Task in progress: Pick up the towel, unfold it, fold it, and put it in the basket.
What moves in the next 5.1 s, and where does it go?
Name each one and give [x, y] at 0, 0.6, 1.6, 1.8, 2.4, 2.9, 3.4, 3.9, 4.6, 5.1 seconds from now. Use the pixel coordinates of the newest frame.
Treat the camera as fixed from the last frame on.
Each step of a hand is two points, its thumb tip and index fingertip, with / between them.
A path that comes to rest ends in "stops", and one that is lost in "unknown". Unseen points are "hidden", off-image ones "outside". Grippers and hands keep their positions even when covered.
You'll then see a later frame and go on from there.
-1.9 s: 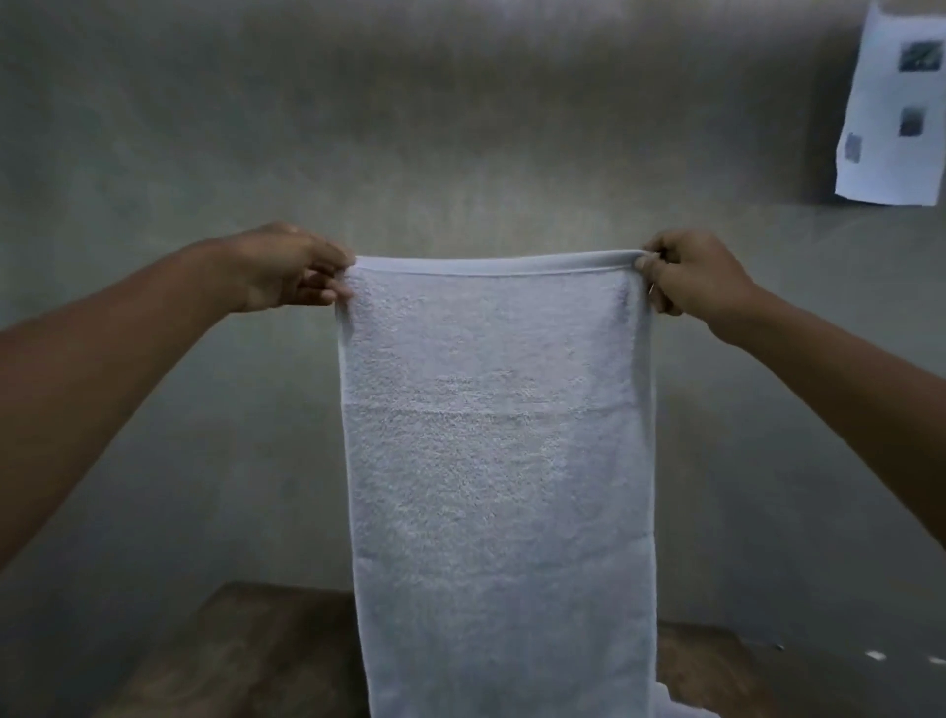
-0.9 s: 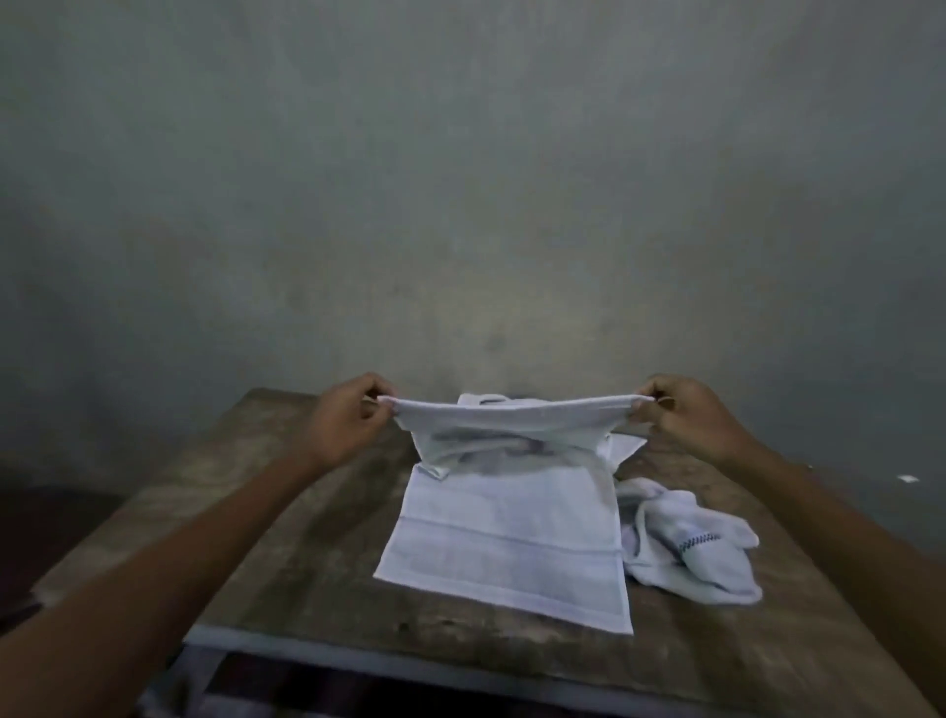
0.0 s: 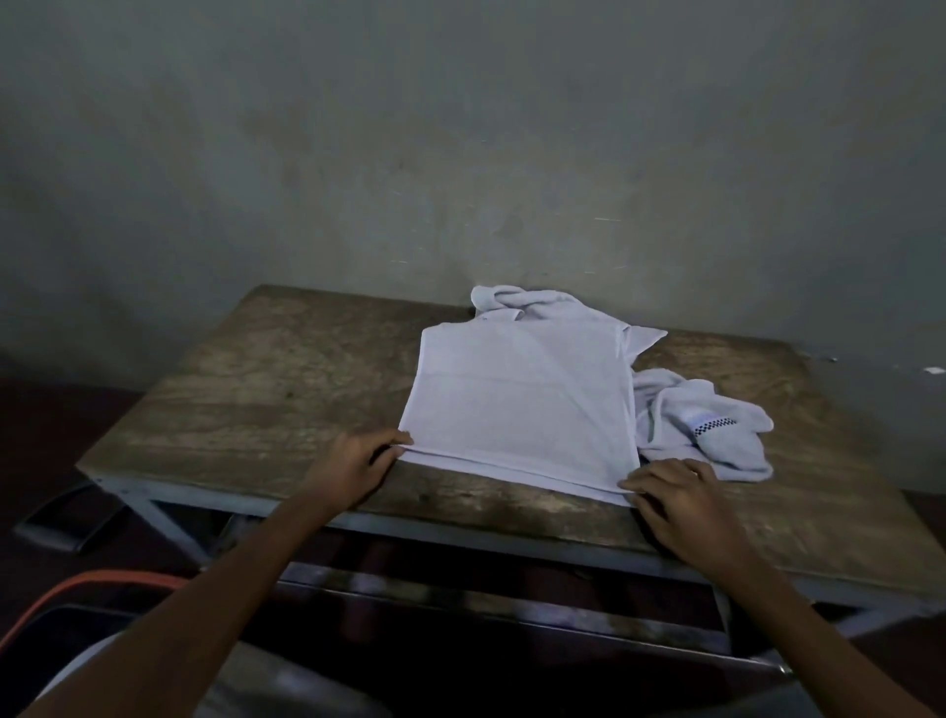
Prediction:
white towel with checkered stripe: [525, 404] [522, 403] [523, 409] [533, 379] [573, 245] [597, 284] [646, 217] [556, 329] [521, 454] [511, 462]
left hand: [402, 446]/[408, 438] [405, 456]/[411, 451] [391, 462]/[408, 446] [389, 402]/[409, 395] [324, 21]/[341, 30] [372, 7]/[372, 29] outside/[360, 35] [374, 114]/[396, 126] [374, 463]/[394, 463] [378, 450]/[386, 445]
right hand: [634, 492]/[624, 494] [639, 494]/[628, 486] [650, 494]/[642, 485] [683, 423]/[669, 422] outside outside outside [790, 130]/[780, 142] [693, 494]/[685, 496] [650, 444]/[639, 439]

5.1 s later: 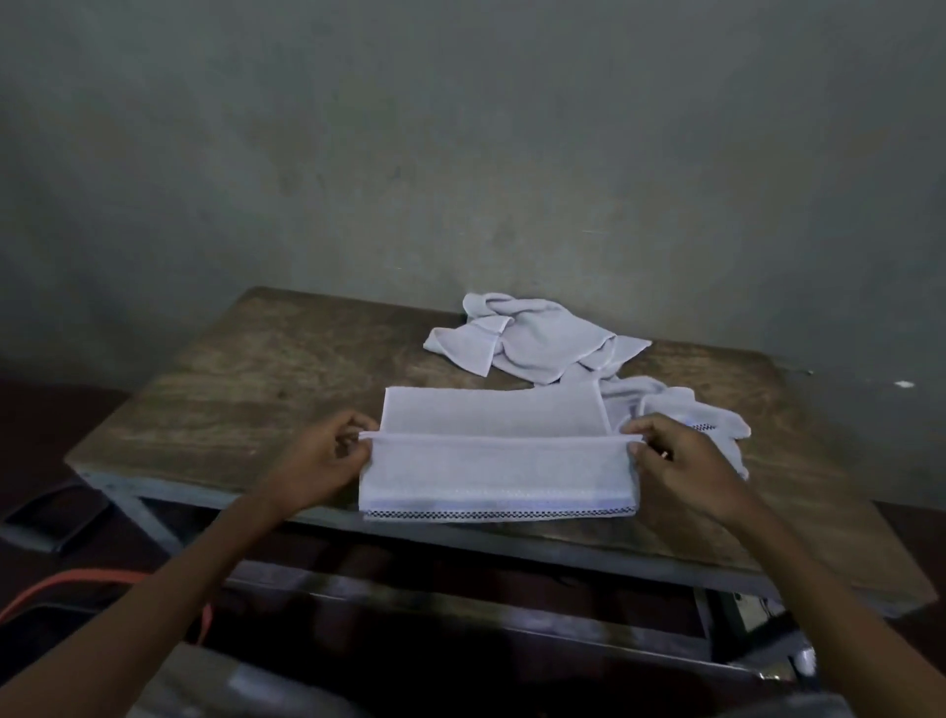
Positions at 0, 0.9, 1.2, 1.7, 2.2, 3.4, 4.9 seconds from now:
white towel with checkered stripe: [498, 459] [497, 437] [495, 420] [510, 304] [518, 400] [471, 434] [465, 437]
left hand: [369, 445]/[378, 439] [396, 391]/[397, 384] [390, 363]/[392, 366] [344, 243]/[348, 236] [345, 324]/[354, 318] [452, 424]/[446, 395] [364, 443]/[345, 436]
right hand: [631, 443]/[621, 438] [592, 391]/[578, 381] [608, 371]/[597, 374] [673, 260]/[670, 252] [678, 322]/[673, 328] [495, 423]/[496, 408] [486, 405]/[492, 392]

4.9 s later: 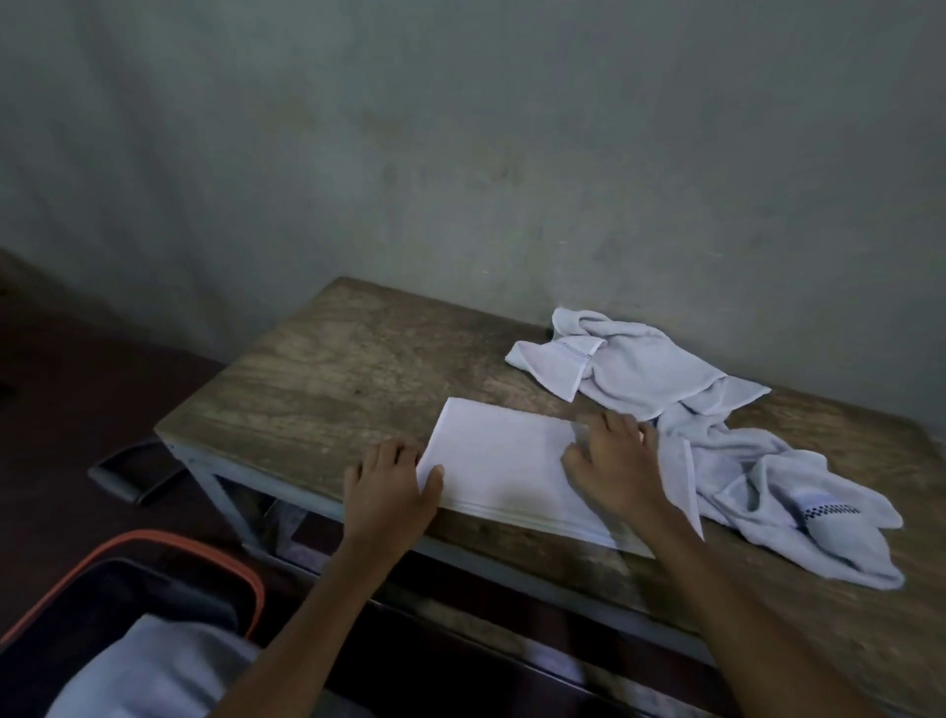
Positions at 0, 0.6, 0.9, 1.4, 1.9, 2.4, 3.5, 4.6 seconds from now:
white towel with checkered stripe: [547, 474] [532, 476] [541, 473] [626, 476] [621, 475] [613, 483] [610, 494] [587, 502]
left hand: [439, 466]/[416, 450] [439, 475]/[419, 463] [438, 463]/[426, 475] [620, 506]/[622, 482] [693, 556]/[685, 534] [578, 540]/[553, 491] [555, 519]/[547, 470] [568, 510]/[553, 451]
right hand: [574, 442]/[580, 426] [460, 403]/[456, 399] [480, 382]/[474, 378] [637, 386]/[635, 397] [669, 439]/[666, 430] [621, 475]/[629, 453] [616, 504]/[613, 458] [611, 509]/[612, 465]

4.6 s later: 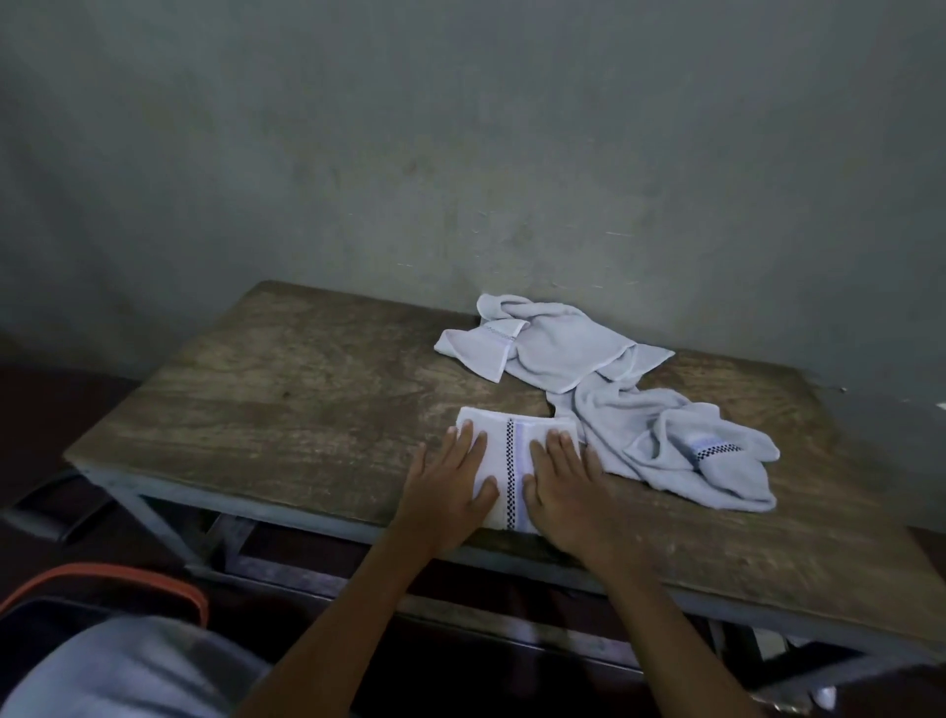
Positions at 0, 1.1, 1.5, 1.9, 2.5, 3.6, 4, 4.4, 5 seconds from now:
white towel with checkered stripe: [511, 471] [512, 473] [509, 471] [514, 471] [515, 471] [274, 499] outside outside outside
left hand: [492, 480]/[480, 429] [465, 505]/[467, 518] [441, 468]/[428, 491] [517, 462]/[497, 417] [480, 463]/[454, 433] [190, 500]/[170, 463] outside outside outside
right hand: [530, 473]/[534, 435] [508, 467]/[508, 424] [507, 458]/[511, 424] [537, 463]/[553, 424] [548, 468]/[568, 457] [348, 442]/[349, 425] outside [11, 679]/[15, 671] [92, 664]/[101, 656]

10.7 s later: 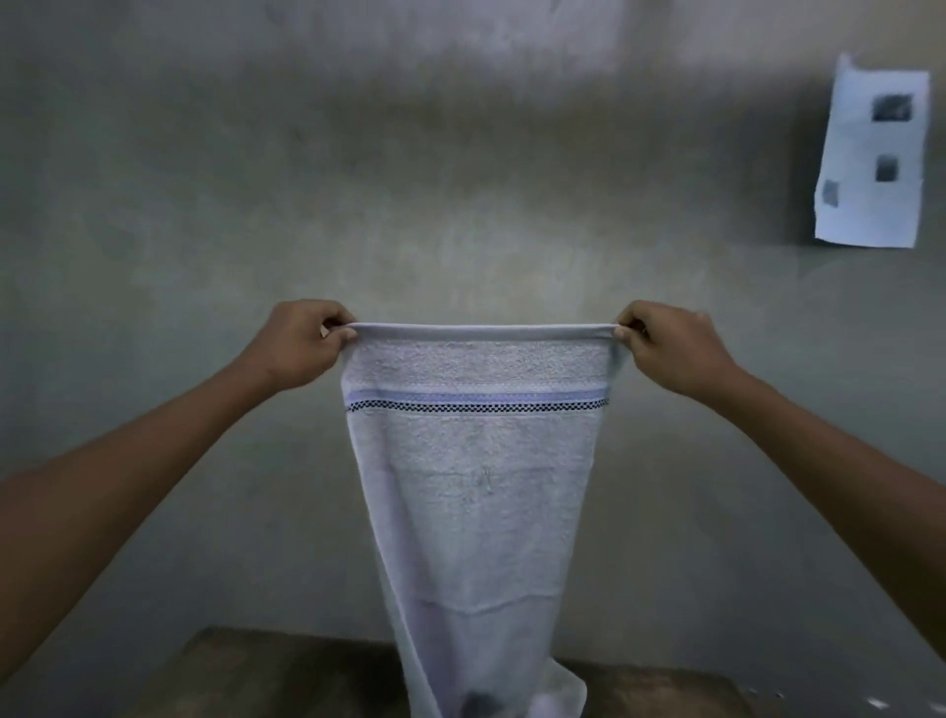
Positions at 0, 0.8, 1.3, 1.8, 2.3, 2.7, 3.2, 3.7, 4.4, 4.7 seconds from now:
white towel with checkered stripe: [480, 526] [474, 493] [453, 566] outside outside outside outside outside outside outside
left hand: [350, 325]/[355, 326] [363, 297]/[364, 294] [319, 378]/[318, 385] [310, 663]/[305, 665] outside outside outside [336, 675]/[336, 683] [331, 639]/[327, 647] [288, 605]/[293, 616]
right hand: [620, 321]/[618, 330] [598, 308]/[599, 317] [601, 377]/[601, 392] [595, 636]/[607, 656] outside [542, 707]/[536, 716] [539, 704]/[530, 704] [556, 605]/[550, 607] [555, 582]/[548, 590] [551, 569]/[544, 576]

